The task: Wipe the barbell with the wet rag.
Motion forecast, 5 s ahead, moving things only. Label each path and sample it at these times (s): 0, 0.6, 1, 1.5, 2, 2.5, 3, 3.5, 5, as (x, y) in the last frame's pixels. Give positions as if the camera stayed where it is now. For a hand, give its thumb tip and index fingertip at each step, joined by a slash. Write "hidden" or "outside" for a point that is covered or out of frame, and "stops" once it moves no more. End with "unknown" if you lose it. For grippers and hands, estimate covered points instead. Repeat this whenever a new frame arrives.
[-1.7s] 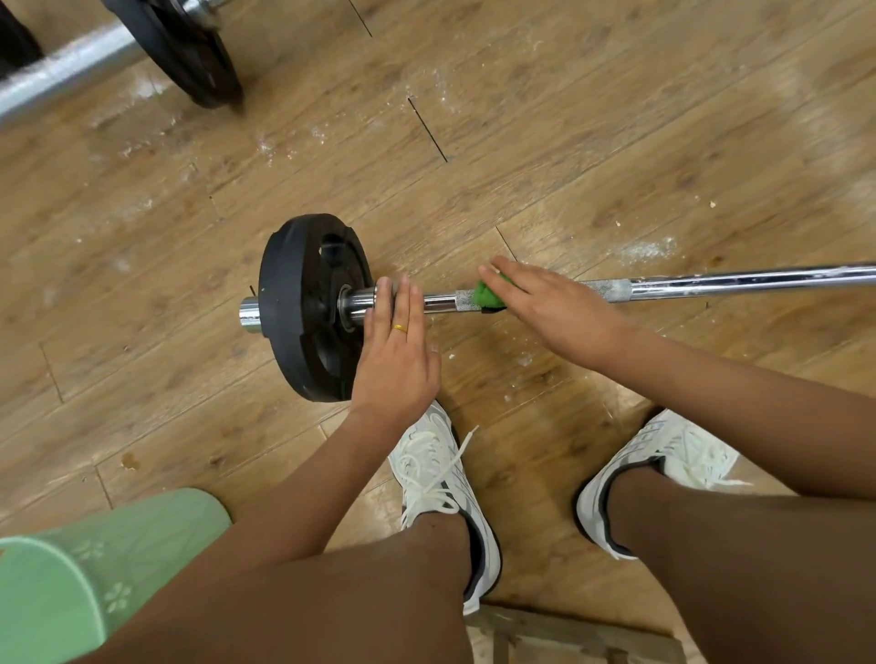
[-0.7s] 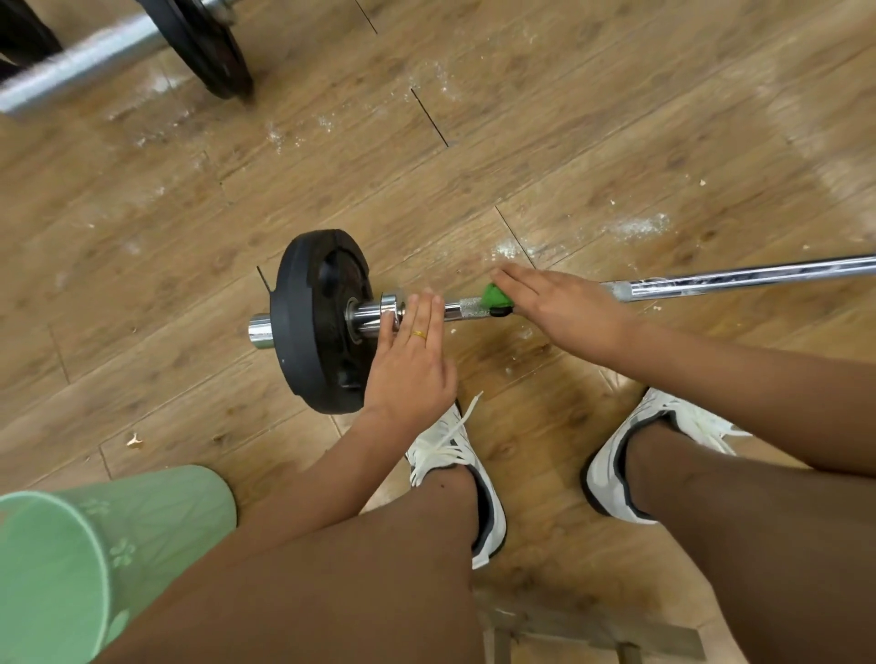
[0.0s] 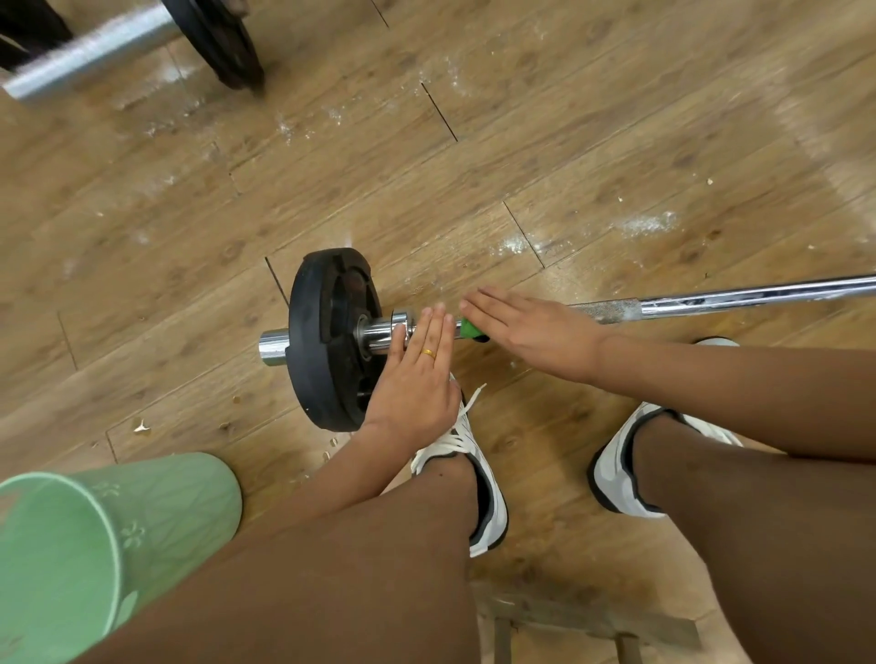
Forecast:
chrome barbell with black plates: (769, 294) (761, 260) (757, 226) (734, 204) (734, 188) (752, 178) (755, 174) (757, 180) (771, 250)
green rag with black edge: (486, 326) (505, 287) (500, 258) (503, 236) (507, 222) (509, 212) (536, 203) (540, 211) (536, 288)
left hand: (452, 369)/(443, 310) (450, 325)/(441, 271) (460, 300)/(443, 242) (453, 297)/(438, 235) (460, 286)/(439, 219) (461, 275)/(443, 202) (462, 268)/(444, 192) (465, 281)/(443, 205) (488, 362)/(471, 281)
right hand: (520, 328)/(470, 298) (544, 297)/(497, 259) (510, 279)/(490, 235) (530, 254)/(496, 213) (536, 238)/(499, 203) (527, 226)/(499, 191) (565, 225)/(529, 181) (563, 223)/(528, 181) (573, 300)/(518, 268)

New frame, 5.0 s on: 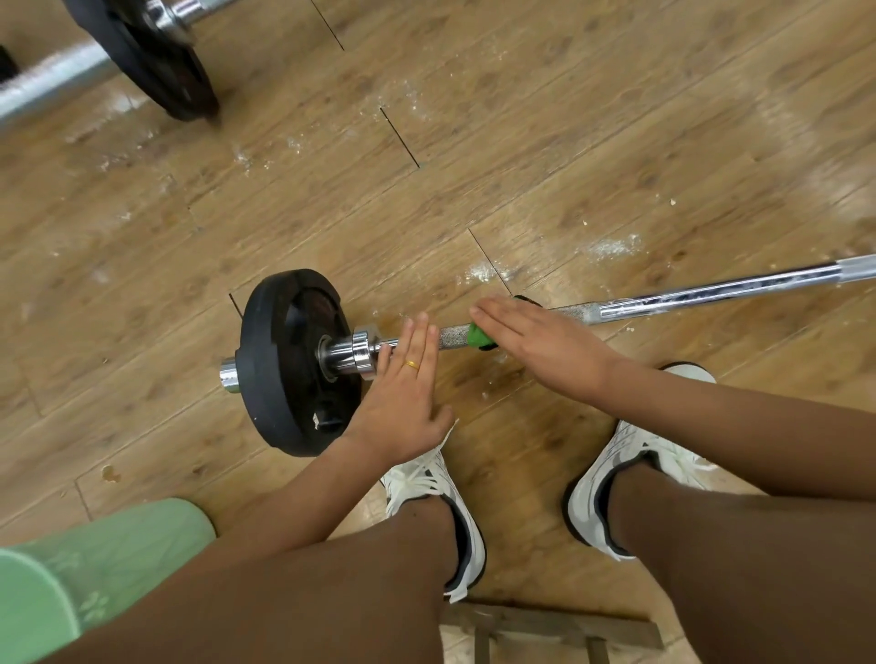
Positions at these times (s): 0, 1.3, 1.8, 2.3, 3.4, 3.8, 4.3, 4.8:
chrome barbell with black plates: (723, 290) (727, 306) (721, 283) (714, 251) (730, 208) (728, 197) (727, 180) (719, 178)
green rag with black edge: (498, 326) (509, 340) (504, 317) (523, 283) (565, 232) (569, 218) (577, 197) (573, 194)
left hand: (453, 403)/(432, 322) (462, 415)/(435, 337) (451, 387)/(432, 311) (445, 356)/(429, 277) (482, 321)/(452, 240) (472, 307)/(450, 222) (479, 278)/(448, 197) (497, 270)/(452, 199)
right hand: (535, 336)/(480, 306) (544, 351)/(491, 324) (535, 324)/(486, 298) (566, 302)/(509, 268) (578, 245)/(559, 203) (581, 226)/(565, 187) (581, 205)/(571, 174) (567, 213)/(555, 173)

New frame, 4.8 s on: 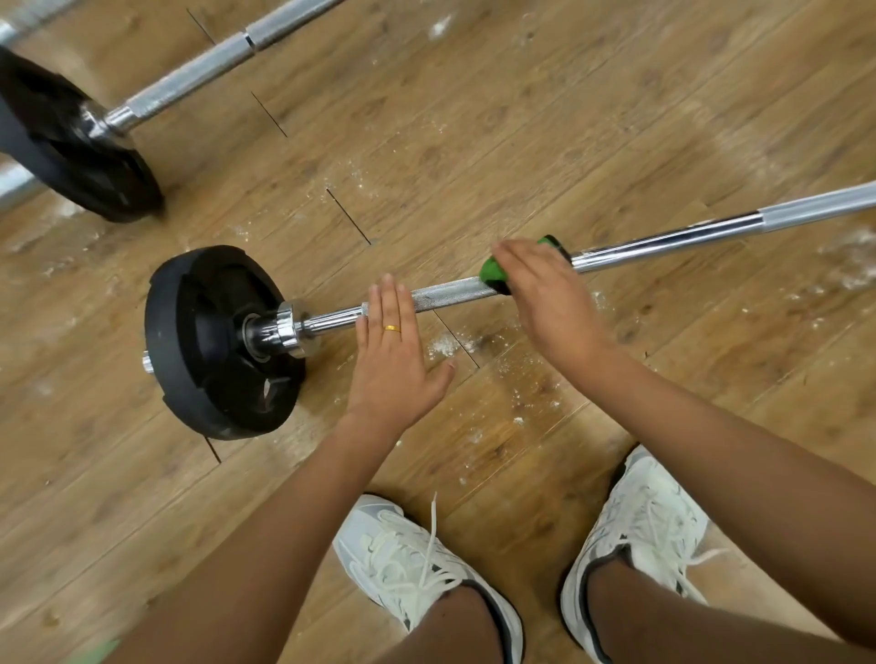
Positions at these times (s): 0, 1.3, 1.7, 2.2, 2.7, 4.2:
chrome barbell with black plates: (668, 242) (671, 252) (673, 290) (688, 326) (697, 352) (706, 385)
green rag with black edge: (523, 266) (566, 263) (570, 298) (560, 336) (538, 372) (593, 395)
left hand: (454, 353)/(397, 284) (451, 353)/(396, 281) (475, 397)/(435, 317) (494, 430)/(446, 349) (491, 459)/(452, 375) (487, 492)/(458, 400)
right hand: (521, 284)/(501, 247) (563, 272)/(546, 245) (567, 316)/(549, 282) (562, 361)/(533, 322) (542, 392)/(506, 358) (602, 408)/(567, 373)

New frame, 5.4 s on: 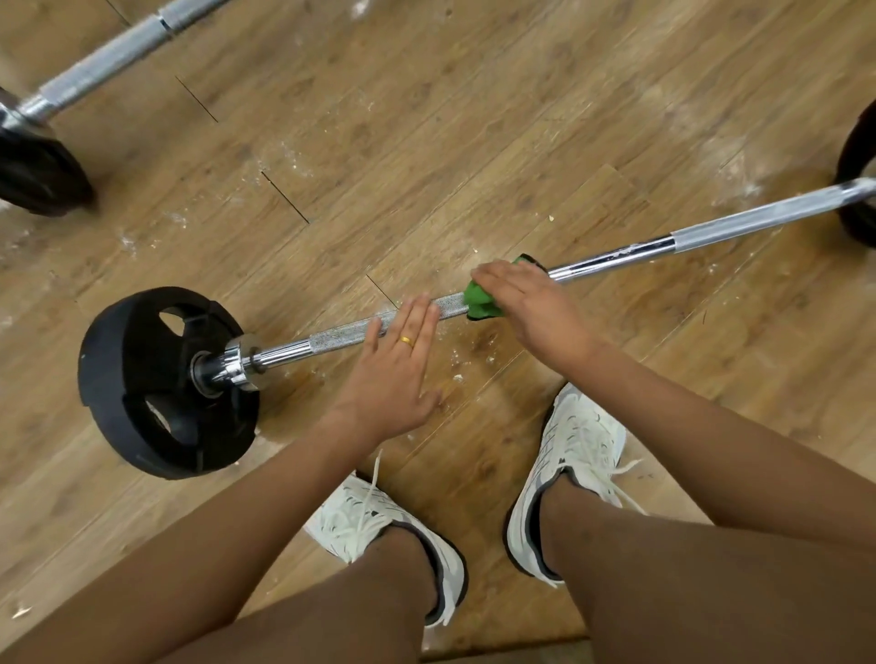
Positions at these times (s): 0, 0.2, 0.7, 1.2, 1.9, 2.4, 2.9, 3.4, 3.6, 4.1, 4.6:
chrome barbell with black plates: (575, 271) (574, 266) (570, 248) (562, 249) (550, 208) (544, 191) (543, 187) (553, 219) (559, 238) (567, 259) (576, 282)
green rag with black edge: (502, 288) (518, 278) (503, 263) (531, 254) (523, 213) (532, 192) (531, 189) (539, 226) (556, 241) (555, 263) (535, 293)
left hand: (448, 383)/(429, 302) (453, 381)/(432, 295) (447, 354)/(445, 264) (479, 341)/(442, 265) (467, 286)/(426, 216) (460, 266)/(422, 194) (463, 258)/(421, 189) (478, 291)/(433, 223) (498, 314)/(455, 243) (499, 346)/(461, 269) (474, 360)/(434, 296)
right hand: (510, 302)/(482, 272) (516, 293)/(494, 261) (505, 275)/(481, 246) (530, 277)/(511, 235) (518, 229)/(502, 198) (534, 196)/(517, 174) (525, 198)/(510, 174) (547, 245)/(521, 209) (554, 262)/(531, 229) (557, 285)/(536, 245) (539, 321)/(506, 277)

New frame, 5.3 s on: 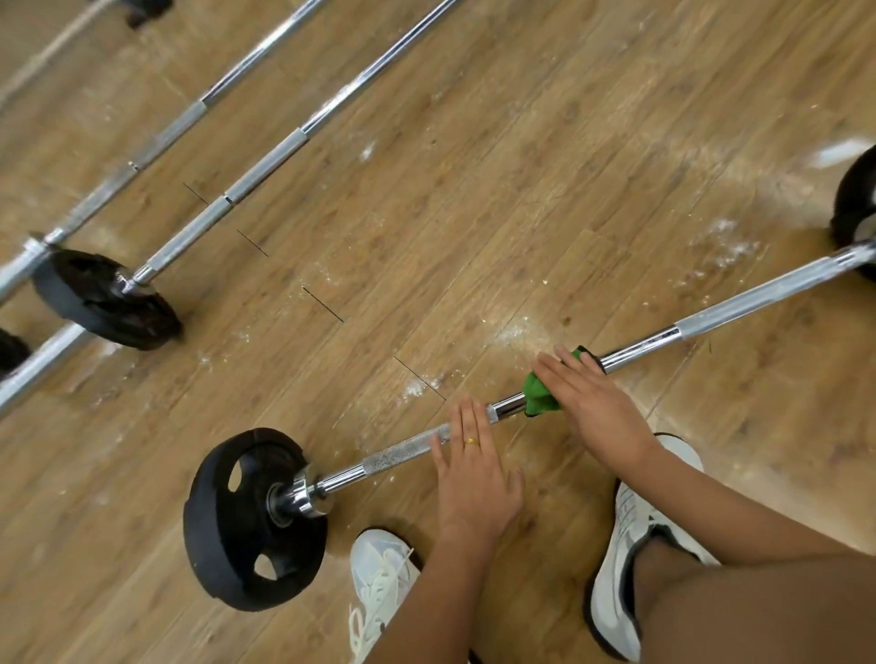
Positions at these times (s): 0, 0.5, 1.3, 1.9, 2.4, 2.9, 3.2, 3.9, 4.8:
chrome barbell with black plates: (586, 371) (603, 391) (605, 404) (601, 389) (588, 360) (570, 331) (559, 316) (534, 300) (550, 328)
green rag with black edge: (561, 381) (589, 396) (608, 401) (591, 391) (591, 357) (560, 336) (558, 317) (585, 278) (620, 299)
left hand: (519, 460)/(474, 401) (547, 470)/(509, 407) (560, 479)/(514, 416) (553, 464)/(508, 401) (538, 430)/(495, 367) (528, 411)/(488, 347) (521, 389)/(479, 327) (511, 359)/(471, 301) (539, 388)/(493, 325)
right hand: (586, 415)/(537, 365) (600, 420)/(561, 388) (637, 428)/(585, 393) (598, 408)/(565, 379) (601, 372)/(569, 340) (567, 349)/(538, 329) (564, 336)/(533, 317) (584, 291)/(563, 279) (612, 322)/(600, 289)

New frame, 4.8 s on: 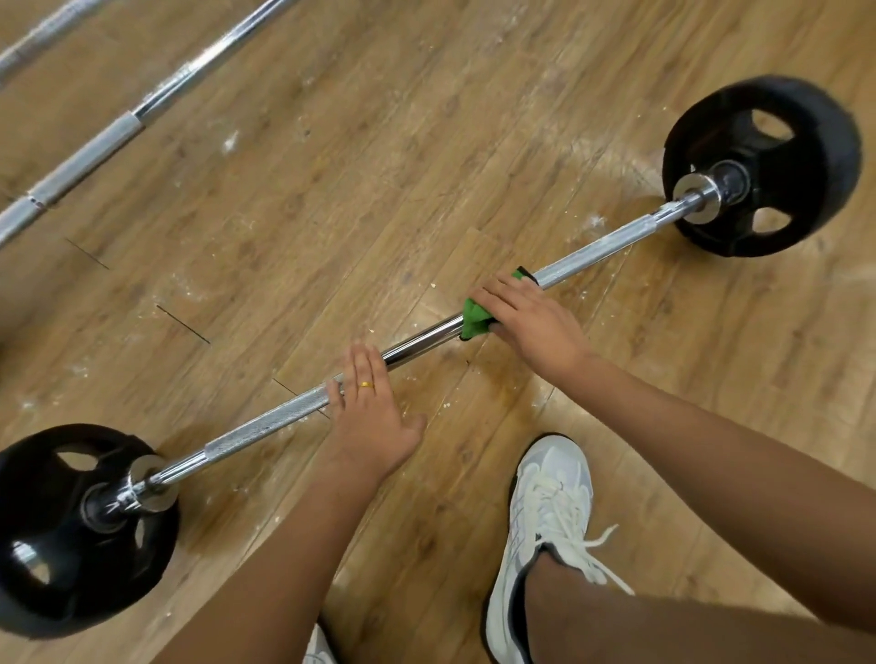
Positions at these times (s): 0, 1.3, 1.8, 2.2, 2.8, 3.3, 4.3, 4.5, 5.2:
chrome barbell with black plates: (430, 338) (465, 366) (471, 379) (478, 389) (487, 421) (492, 430) (473, 389) (466, 373) (436, 319)
green rag with black edge: (498, 303) (562, 315) (552, 335) (571, 339) (582, 363) (584, 374) (570, 331) (583, 302) (541, 260)
left hand: (422, 404)/(367, 341) (500, 430)/(465, 348) (508, 448)/(471, 366) (521, 458)/(478, 379) (539, 479)/(515, 399) (549, 496)/(522, 412) (525, 441)/(498, 364) (514, 423)/(488, 344) (484, 357)/(454, 282)
right hand: (492, 327)/(478, 293) (566, 330)/(544, 298) (559, 352)/(529, 322) (547, 360)/(543, 322) (582, 388)/(555, 348) (591, 394)/(561, 357) (566, 351)/(545, 319) (579, 318)/(562, 281) (545, 283)/(516, 248)

